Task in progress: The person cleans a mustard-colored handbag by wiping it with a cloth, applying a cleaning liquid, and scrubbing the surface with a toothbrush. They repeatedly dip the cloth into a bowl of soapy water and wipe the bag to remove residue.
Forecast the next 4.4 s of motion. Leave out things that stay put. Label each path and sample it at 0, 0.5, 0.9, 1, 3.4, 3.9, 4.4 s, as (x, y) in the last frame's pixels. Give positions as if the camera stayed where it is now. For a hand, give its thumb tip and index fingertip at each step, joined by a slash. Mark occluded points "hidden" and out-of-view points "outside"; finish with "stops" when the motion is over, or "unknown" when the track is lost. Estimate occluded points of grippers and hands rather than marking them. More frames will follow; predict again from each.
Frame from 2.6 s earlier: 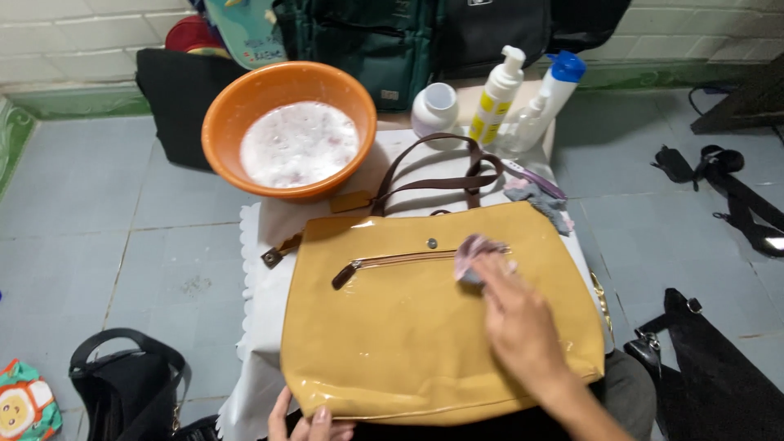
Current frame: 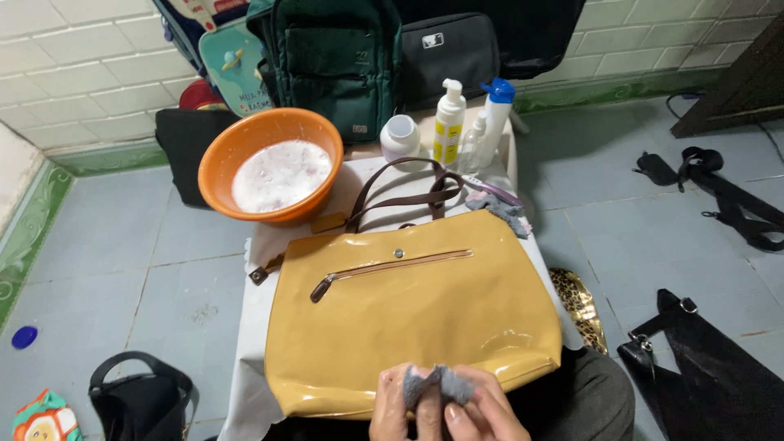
pink and grey cloth: (435, 383) (450, 414) (457, 397) (456, 392) hidden (382, 214) (382, 214)
white pump bottle with yellow label: (448, 126) (448, 126) (448, 126) (448, 126) (455, 193) (475, 348) (525, 352)
left hand: (426, 385)/(437, 386) (448, 404)/(452, 408) unknown
right hand: (451, 410)/(445, 386) (460, 423)/(440, 420) (498, 379)/(494, 390) (503, 372)/(500, 372) unknown

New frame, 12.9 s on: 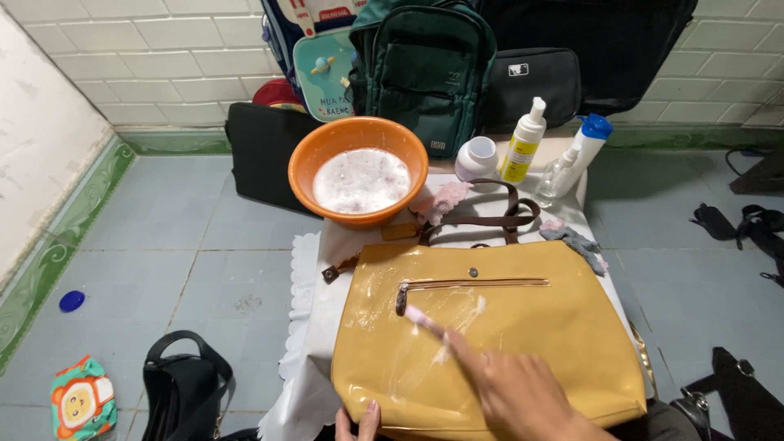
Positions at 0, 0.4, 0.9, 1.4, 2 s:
purple and white toothbrush: (441, 333) (386, 386) (386, 310) (437, 341) (476, 353)
left hand: (374, 402)/(362, 394) (379, 400)/(371, 388) (369, 391)/(365, 380) (357, 391)/(356, 384) (356, 396)/(352, 385)
right hand: (465, 360)/(434, 316) (414, 412)/(371, 356) (426, 340)/(375, 316) (464, 381)/(421, 348) (523, 414)/(463, 364)

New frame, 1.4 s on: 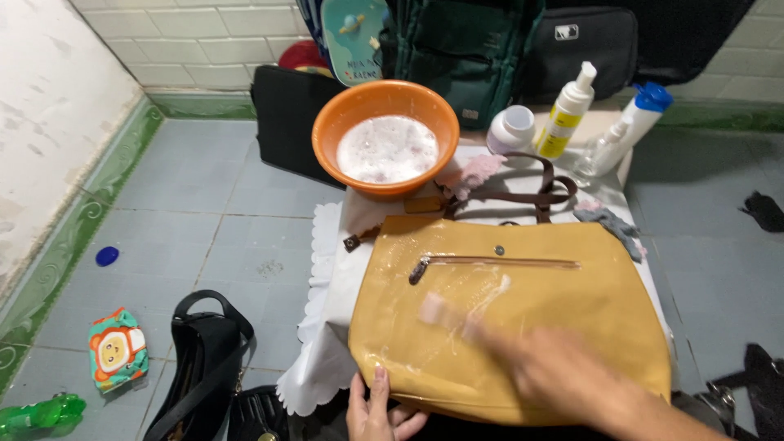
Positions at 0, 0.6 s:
purple and white toothbrush: (466, 326) (506, 341)
right hand: (494, 369)/(448, 332) (554, 406)/(491, 351)

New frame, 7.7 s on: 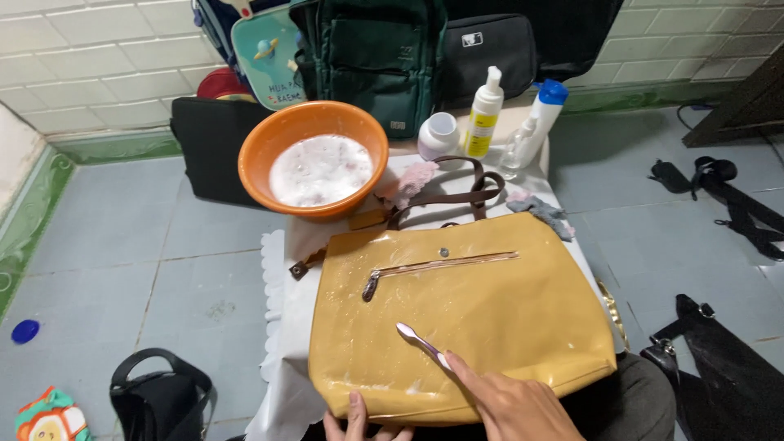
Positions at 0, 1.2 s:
purple and white toothbrush: (435, 354) (460, 348)
left hand: (354, 393)/(344, 389) (338, 399)/(337, 391)
right hand: (486, 401)/(450, 353) (483, 316)/(468, 339)

